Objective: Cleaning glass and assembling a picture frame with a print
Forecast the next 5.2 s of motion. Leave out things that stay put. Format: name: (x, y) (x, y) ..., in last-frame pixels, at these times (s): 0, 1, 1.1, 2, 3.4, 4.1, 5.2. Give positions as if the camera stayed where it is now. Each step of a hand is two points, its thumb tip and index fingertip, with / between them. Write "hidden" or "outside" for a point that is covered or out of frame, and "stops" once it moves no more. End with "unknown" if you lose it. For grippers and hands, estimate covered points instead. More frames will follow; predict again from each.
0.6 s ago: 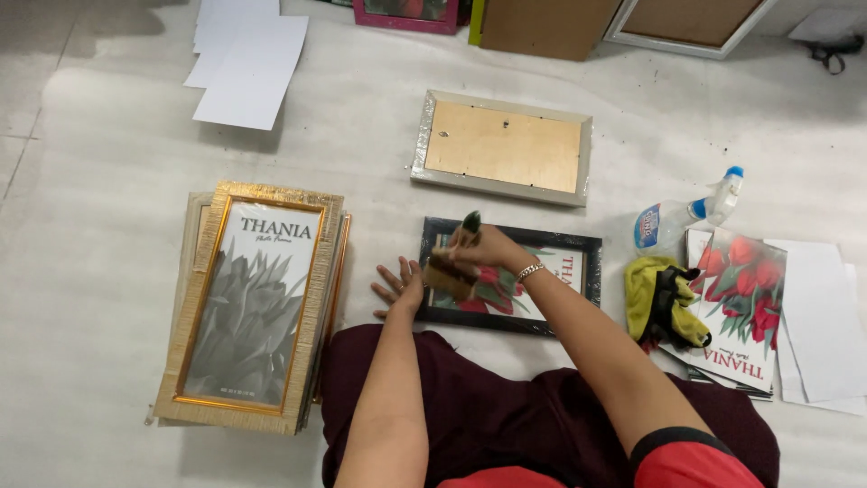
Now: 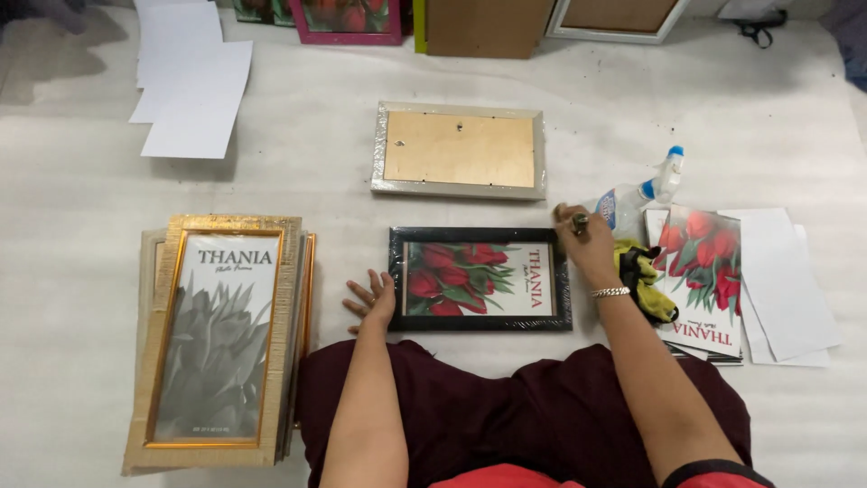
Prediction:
wide wooden paintbrush: (577, 222) (573, 174) (574, 183) stops
clear spray bottle with blue nozzle: (629, 203) (629, 203) (629, 198) (580, 297) (639, 195) stops
yellow and black cleaning cloth: (643, 281) (643, 281) (643, 281) (643, 281) (617, 281) (464, 294) (542, 265)
left hand: (384, 275)/(369, 274) (383, 273)/(365, 272) (383, 273)/(365, 272) (384, 276)/(365, 273) (387, 274)/(365, 273) (382, 277)/(365, 275) (384, 282)/(346, 280)
right hand: (561, 223)/(560, 216) (581, 213)/(581, 202) (605, 209)/(629, 214) (543, 292)/(558, 285) (606, 275)/(614, 255) (452, 315)/(441, 292) (532, 280)/(536, 250)

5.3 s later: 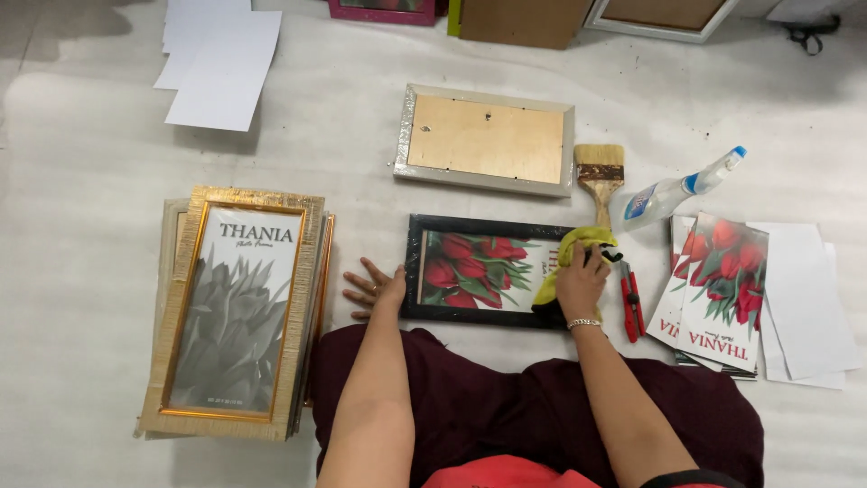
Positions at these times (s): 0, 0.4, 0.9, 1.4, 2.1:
yellow and black cleaning cloth: (573, 263) (454, 247) (575, 266) (445, 268) (504, 277)
right hand: (565, 269)/(579, 243) (427, 263)/(420, 240) (563, 275)/(566, 248) (427, 293)/(405, 267) (477, 301)/(474, 273)

